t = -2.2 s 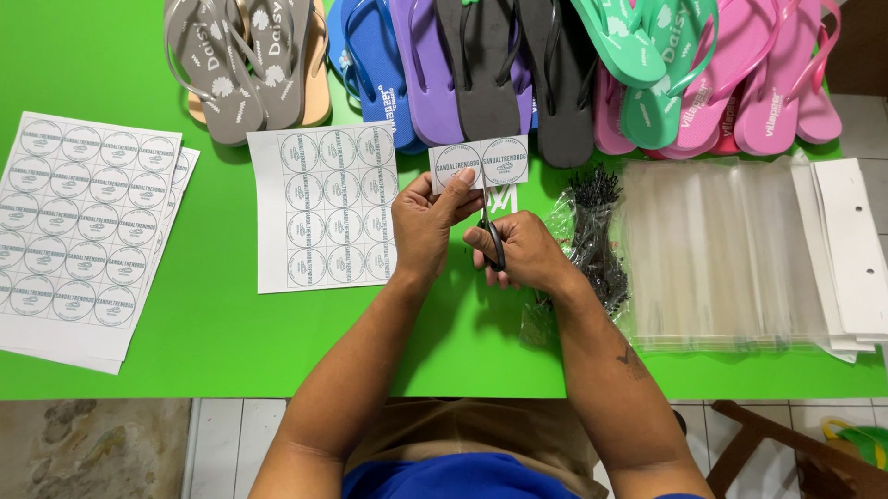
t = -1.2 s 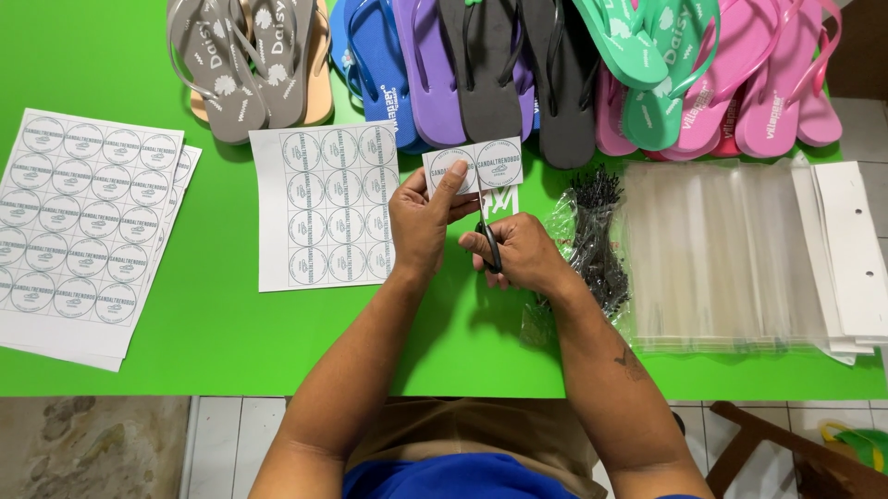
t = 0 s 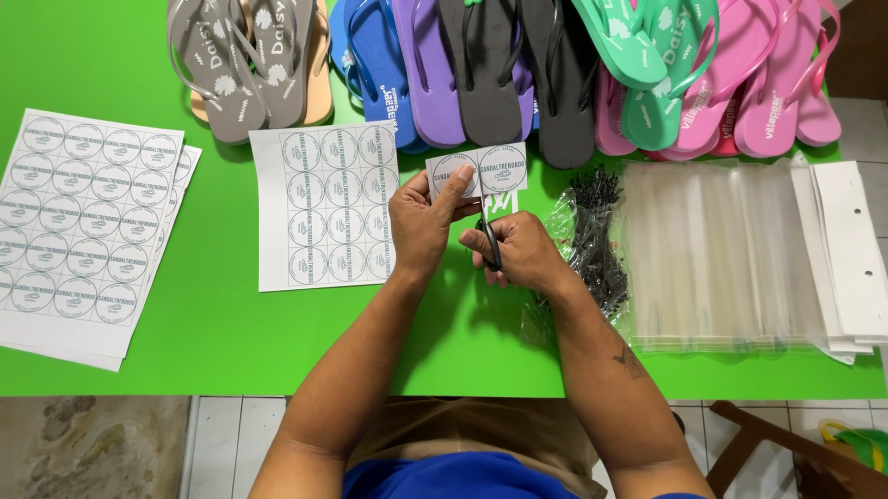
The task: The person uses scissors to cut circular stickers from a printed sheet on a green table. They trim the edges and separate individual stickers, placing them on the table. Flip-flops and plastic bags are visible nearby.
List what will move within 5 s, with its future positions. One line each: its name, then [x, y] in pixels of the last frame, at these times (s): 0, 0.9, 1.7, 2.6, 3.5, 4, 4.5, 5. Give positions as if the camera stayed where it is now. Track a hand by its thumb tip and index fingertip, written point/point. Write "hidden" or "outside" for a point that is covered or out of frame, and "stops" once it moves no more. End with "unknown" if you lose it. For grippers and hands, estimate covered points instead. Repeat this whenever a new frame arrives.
black-handled scissors: [487, 229] [489, 226] [490, 226] [490, 224] [486, 225] [481, 232] [512, 201] [538, 188]
square-cut sticker with round logo: [452, 176] [457, 182] [456, 183] [460, 187] [454, 191] [446, 190] [401, 173] [416, 181]
square-cut sticker with round logo: [502, 168] [508, 178] [508, 177] [511, 186] [504, 184] [495, 186] [446, 161] [448, 179]
left hand: [469, 167]/[464, 175] [472, 169]/[468, 173] [472, 170]/[468, 173] [476, 173]/[471, 179] [478, 173]/[466, 168] [480, 181]/[452, 160] [432, 160]/[411, 149] [435, 181]/[426, 164]
right hand: [457, 231]/[478, 265] [460, 231]/[478, 263] [461, 230]/[479, 262] [463, 230]/[479, 262] [458, 232]/[479, 263] [451, 239]/[478, 269] [481, 204]/[488, 237] [509, 180]/[503, 212]

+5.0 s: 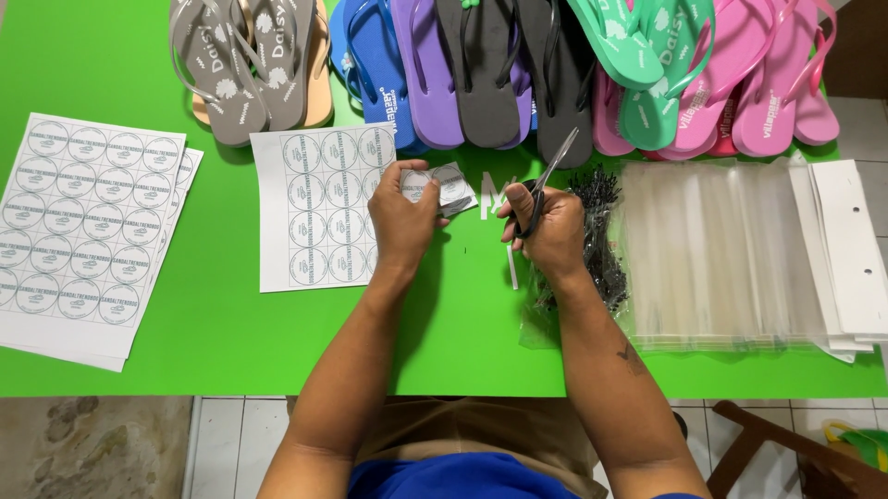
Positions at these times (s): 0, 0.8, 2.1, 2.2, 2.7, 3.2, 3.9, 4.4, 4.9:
black-handled scissors: [537, 190] [554, 185] [495, 222] stops
square-cut sticker with round logo: [415, 184] [442, 187] [452, 158] [456, 160] [470, 167] stops
left hand: [434, 184]/[426, 167] [455, 191]/[444, 152] [451, 167]/[449, 182] [456, 169]/[452, 184] [466, 174]/[462, 189] stops
right hand: [508, 183]/[502, 215] [517, 173]/[509, 191] [472, 220]/[477, 251] [466, 227]/[472, 252] [465, 228]/[474, 254] [465, 224]/[476, 257] stops

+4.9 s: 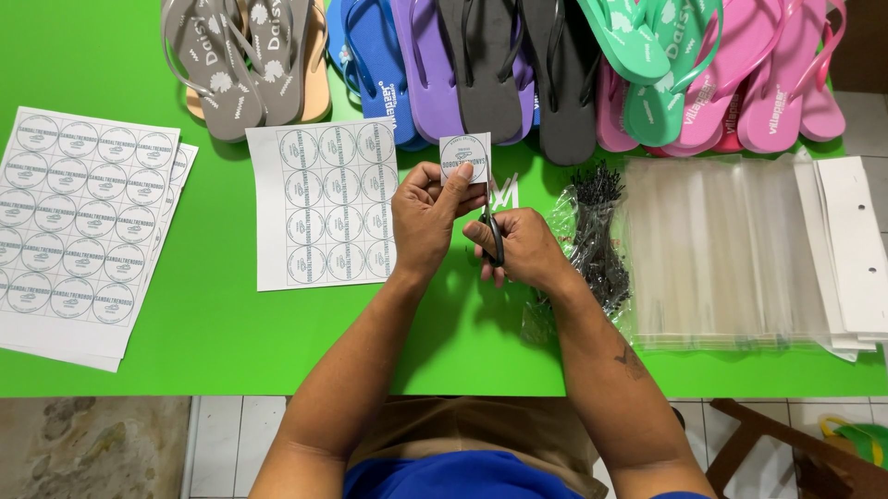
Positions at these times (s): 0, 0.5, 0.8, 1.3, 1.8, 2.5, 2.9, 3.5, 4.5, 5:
black-handled scissors: [491, 222] [487, 230] [488, 228] [489, 227] [489, 226] [491, 222] [494, 220] [495, 218] [530, 191] [569, 179]
square-cut sticker with round logo: [465, 158] [453, 167] [457, 171] [458, 173] [458, 173] [466, 178] [470, 181] [470, 181] [474, 177] [462, 164]
left hand: [465, 166]/[459, 182] [462, 161]/[459, 171] [463, 164]/[461, 173] [463, 165]/[461, 174] [464, 165]/[462, 174] [473, 169]/[468, 178] [481, 175]/[473, 181] [479, 175]/[472, 181] [483, 178]/[479, 178] [470, 175]/[456, 161]
right hand: [461, 222]/[479, 256] [454, 234]/[476, 261] [457, 232]/[478, 261] [457, 231]/[479, 260] [456, 231]/[479, 259] [462, 226]/[478, 255] [466, 220]/[478, 251] [464, 220]/[482, 253] [519, 170]/[495, 214] [549, 160]/[530, 169]

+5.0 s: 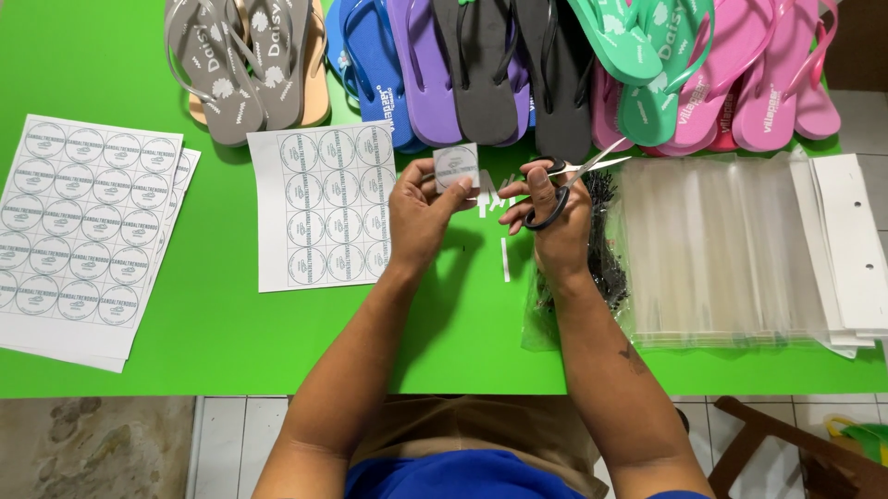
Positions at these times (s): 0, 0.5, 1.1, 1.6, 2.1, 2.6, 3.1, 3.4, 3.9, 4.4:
black-handled scissors: [562, 182] [569, 180] [566, 181] [563, 179] [559, 178] [527, 186] [502, 200] [502, 200] [502, 200] [523, 189]
square-cut sticker with round logo: [457, 168] [436, 160] [449, 180] [442, 181] stops
left hand: [465, 179]/[450, 165] [421, 164]/[426, 157] [428, 181]/[435, 171] [457, 206]/[431, 167] [443, 190]/[431, 170] [413, 186]/[415, 166] [400, 187]/[418, 171] [402, 187]/[421, 176] [403, 186]/[422, 173] [443, 193]/[419, 171]
right hand: [541, 163]/[524, 172] [544, 164]/[533, 167] [541, 163]/[530, 166] [537, 159]/[526, 162] [541, 163]/[517, 162] [523, 171]/[488, 178] [478, 195]/[471, 200] [474, 195]/[468, 199] [476, 194]/[471, 196] [511, 172]/[491, 177]

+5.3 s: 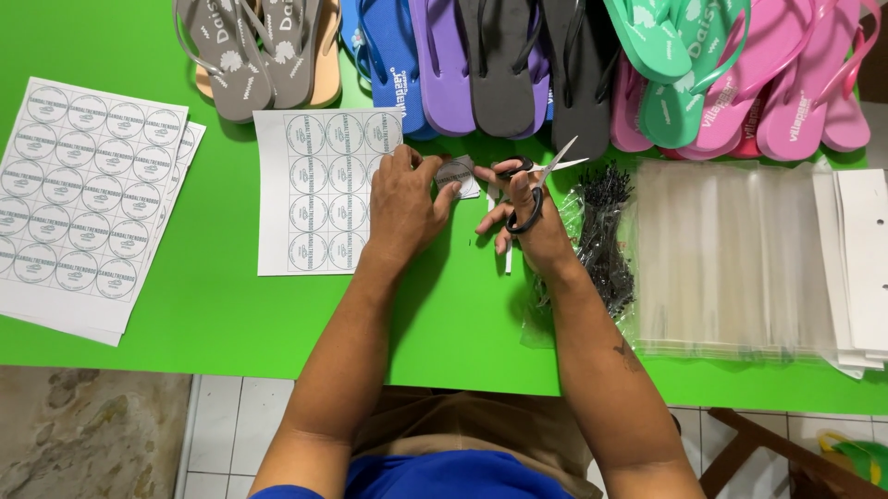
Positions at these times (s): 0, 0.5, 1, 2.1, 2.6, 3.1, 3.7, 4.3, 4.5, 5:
black-handled scissors: [536, 183] [540, 190] [508, 189] [530, 181] [540, 188] [531, 189] [557, 185] [594, 184] [571, 184] [549, 180]
partly cut sticker sheet: [330, 191] [330, 191] [330, 191] [341, 195] [345, 179] [432, 145] [456, 131] [456, 112] [452, 117] [460, 124]
left hand: [453, 183]/[438, 167] [509, 206]/[495, 161] [503, 194]/[510, 177] [277, 149]/[258, 154] [247, 124]/[241, 127] [314, 118]/[329, 126] [502, 240]/[494, 226] [442, 183]/[436, 171] [427, 163]/[447, 167] [436, 171]/[431, 169]
right hand: [521, 168]/[495, 172] [499, 181]/[513, 189] [496, 202]/[501, 207] [496, 187]/[518, 180] [496, 194]/[512, 169] [492, 190]/[528, 175] [519, 178]/[557, 173] [582, 154]/[583, 165] [544, 160]/[561, 166] [518, 178]/[560, 167]

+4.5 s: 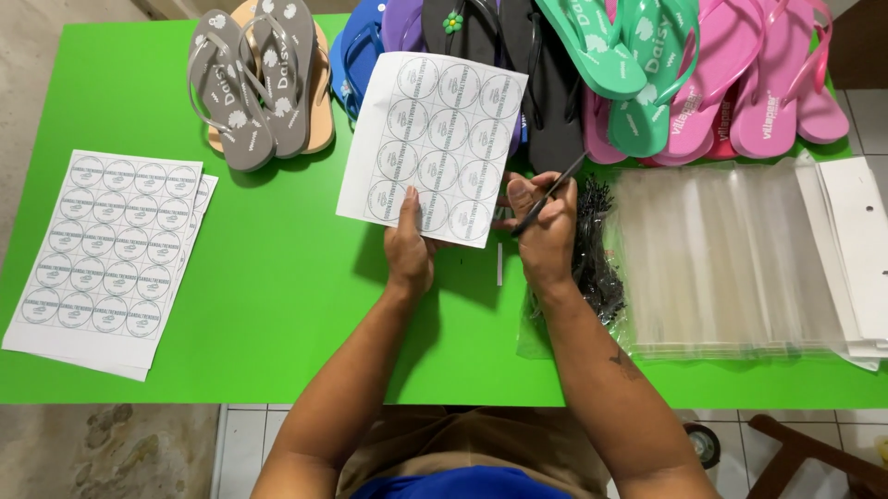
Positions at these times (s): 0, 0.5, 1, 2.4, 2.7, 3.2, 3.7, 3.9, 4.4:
black-handled scissors: [545, 198] [528, 197] [550, 198] [474, 259] [476, 258] [474, 258] stops
partly cut sticker sheet: [433, 148] [440, 154] [405, 137] [403, 136] [407, 140] [406, 140] [403, 143] [400, 144] [395, 145]
left hand: [413, 191]/[435, 193] [421, 197]/[419, 197] [418, 196]/[418, 189] [452, 204]/[452, 191] [451, 211]/[450, 197] [452, 216]/[451, 197] [456, 209]/[452, 191] [452, 210]/[449, 197] [444, 200]/[445, 190]
right hand: [516, 179]/[536, 183] [498, 197]/[537, 184] [516, 182]/[533, 176] [449, 264]/[457, 289] [452, 260]/[461, 291] [451, 260]/[462, 292] [450, 259]/[465, 297] stops

